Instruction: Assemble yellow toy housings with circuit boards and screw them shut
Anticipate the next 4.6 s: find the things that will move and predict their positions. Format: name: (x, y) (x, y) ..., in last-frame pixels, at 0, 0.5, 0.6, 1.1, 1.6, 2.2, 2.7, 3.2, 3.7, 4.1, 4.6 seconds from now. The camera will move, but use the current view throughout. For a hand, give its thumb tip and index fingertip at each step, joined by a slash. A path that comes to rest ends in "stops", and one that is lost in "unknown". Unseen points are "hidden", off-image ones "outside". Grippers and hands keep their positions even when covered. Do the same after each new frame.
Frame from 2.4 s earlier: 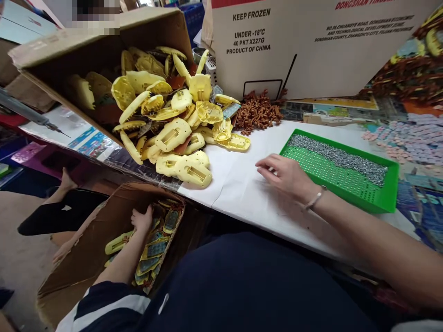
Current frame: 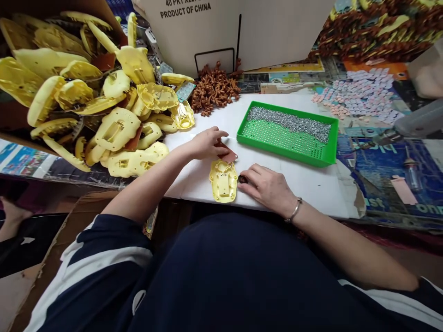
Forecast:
yellow toy housing shell: (224, 181) (224, 181) (224, 181) (224, 181) (224, 181) (228, 179) (228, 181) (228, 182) (221, 177) (231, 177) (232, 177)
brown circuit board: (227, 154) (219, 163) (222, 167) (217, 169) (204, 170) (211, 169) (217, 168) (216, 169) (217, 172) (251, 156) (254, 164)
small round black speaker: (242, 179) (256, 170) (255, 171) (243, 169) (227, 167) (236, 175) (235, 176) (234, 176) (235, 176) (235, 177) hidden
left hand: (225, 152)/(227, 141) (221, 151)/(215, 148) (220, 158)/(214, 152) (203, 167)/(202, 152) (190, 167)/(191, 153) (198, 169)/(195, 156) (204, 168)/(202, 155) (205, 168)/(202, 155) (215, 169)/(208, 152) (234, 177)/(224, 154) (235, 178)/(235, 182)
right hand: (238, 184)/(240, 177) (254, 172)/(253, 169) (255, 172)/(253, 171) (248, 166)/(243, 167) (230, 167)/(230, 167) (240, 174)/(239, 175) (243, 172)/(241, 179) (241, 174)/(239, 181) (216, 184)/(205, 154) (242, 160)/(243, 154) (248, 169)/(254, 164)

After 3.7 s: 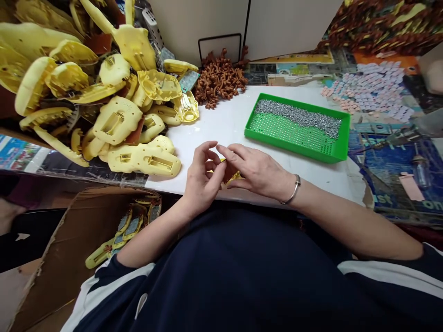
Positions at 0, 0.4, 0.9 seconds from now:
yellow toy housing shell: (230, 173) (240, 173) (240, 173)
brown circuit board: (227, 168) (263, 151) (266, 159)
left hand: (225, 165)/(218, 146) (243, 173)/(232, 149) (243, 174)/(242, 178)
right hand: (224, 180)/(213, 149) (254, 155)/(253, 149) (260, 165)/(263, 160)

